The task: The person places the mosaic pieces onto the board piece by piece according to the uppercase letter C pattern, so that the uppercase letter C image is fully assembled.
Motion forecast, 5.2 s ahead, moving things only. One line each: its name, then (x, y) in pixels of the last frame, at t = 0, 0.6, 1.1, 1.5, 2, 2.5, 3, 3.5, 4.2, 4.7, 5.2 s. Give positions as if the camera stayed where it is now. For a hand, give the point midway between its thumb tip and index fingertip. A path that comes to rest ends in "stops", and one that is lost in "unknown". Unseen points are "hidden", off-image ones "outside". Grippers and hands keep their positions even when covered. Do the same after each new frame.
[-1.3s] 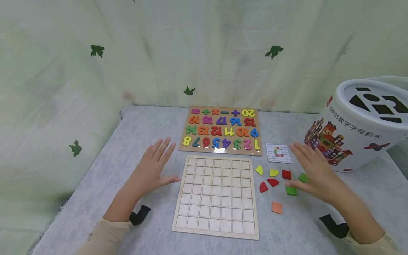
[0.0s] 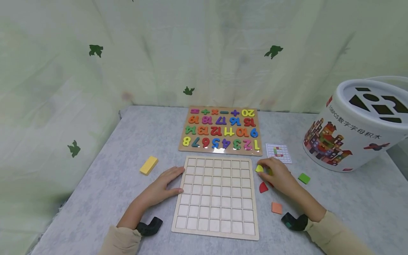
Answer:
yellow quarter-circle tile: (259, 169) (251, 165) (217, 163) (211, 168) (210, 169) stops
red square tile: (286, 175) (286, 175) (286, 175) (286, 175) (286, 175) (286, 175) (286, 175) (286, 175) (286, 175) (283, 170) (249, 158)
right hand: (251, 168) (243, 164) (214, 160) (205, 165) (203, 170) (202, 172) (208, 168) (247, 163) (275, 173) (273, 170) (241, 159)

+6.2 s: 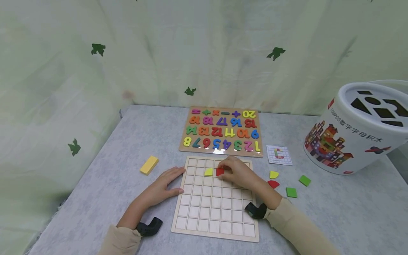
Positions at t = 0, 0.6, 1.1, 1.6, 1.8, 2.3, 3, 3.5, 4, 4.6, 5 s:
yellow quarter-circle tile: (273, 175) (273, 175) (273, 175) (273, 175) (273, 175) (272, 173) (267, 165) (234, 161) (230, 172) (227, 173) (226, 174)
right hand: (212, 173) (211, 174) (227, 165) (261, 170) (265, 173) (265, 172) (259, 166) (228, 161) (221, 172) stops

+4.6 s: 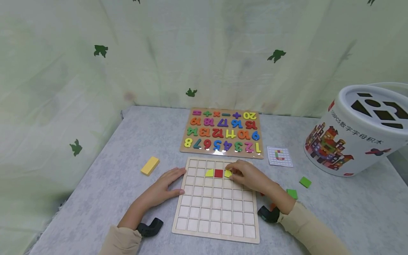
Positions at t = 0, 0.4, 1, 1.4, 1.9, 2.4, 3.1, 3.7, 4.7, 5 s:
green square tile: (305, 182) (305, 182) (305, 182) (305, 182) (305, 182) (303, 183) (276, 170) (224, 162) (212, 182) (210, 181)
right hand: (221, 173) (220, 175) (242, 167) (278, 170) (292, 178) (294, 184) (268, 171) (217, 163) (205, 182) (204, 182)

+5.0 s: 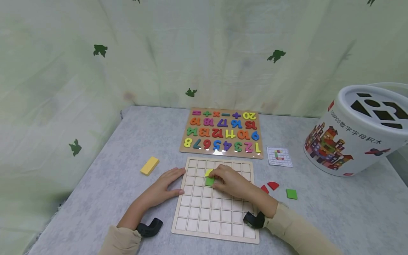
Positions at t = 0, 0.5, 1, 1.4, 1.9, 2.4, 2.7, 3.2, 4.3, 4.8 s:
green square tile: (291, 194) (291, 194) (291, 194) (291, 194) (291, 194) (291, 192) (281, 188) (245, 179) (210, 191) (208, 191)
right hand: (204, 182) (203, 183) (221, 173) (258, 177) (276, 190) (281, 193) (271, 189) (237, 179) (202, 192) (202, 191)

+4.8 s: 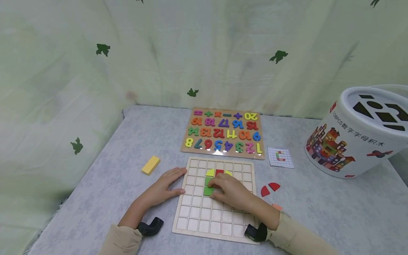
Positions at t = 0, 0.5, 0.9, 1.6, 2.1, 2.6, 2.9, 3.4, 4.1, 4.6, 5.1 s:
red quarter-circle tile: (265, 191) (265, 191) (265, 191) (265, 191) (264, 192) (263, 191) (253, 194) (218, 208) (207, 202) stops
right hand: (203, 191) (205, 189) (227, 181) (252, 189) (254, 191) (255, 193) (245, 195) (211, 209) (199, 203) (201, 202) (220, 201)

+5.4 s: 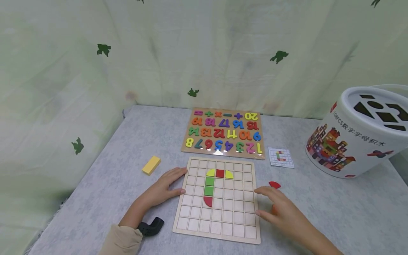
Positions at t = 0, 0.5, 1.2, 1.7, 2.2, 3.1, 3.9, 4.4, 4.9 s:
orange square tile: (277, 211) (277, 211) (266, 206) (233, 207) (221, 203) stops
right hand: (247, 201) (265, 207) (256, 207) (226, 207) (213, 204) (216, 199) (264, 186) (266, 188) (264, 191)

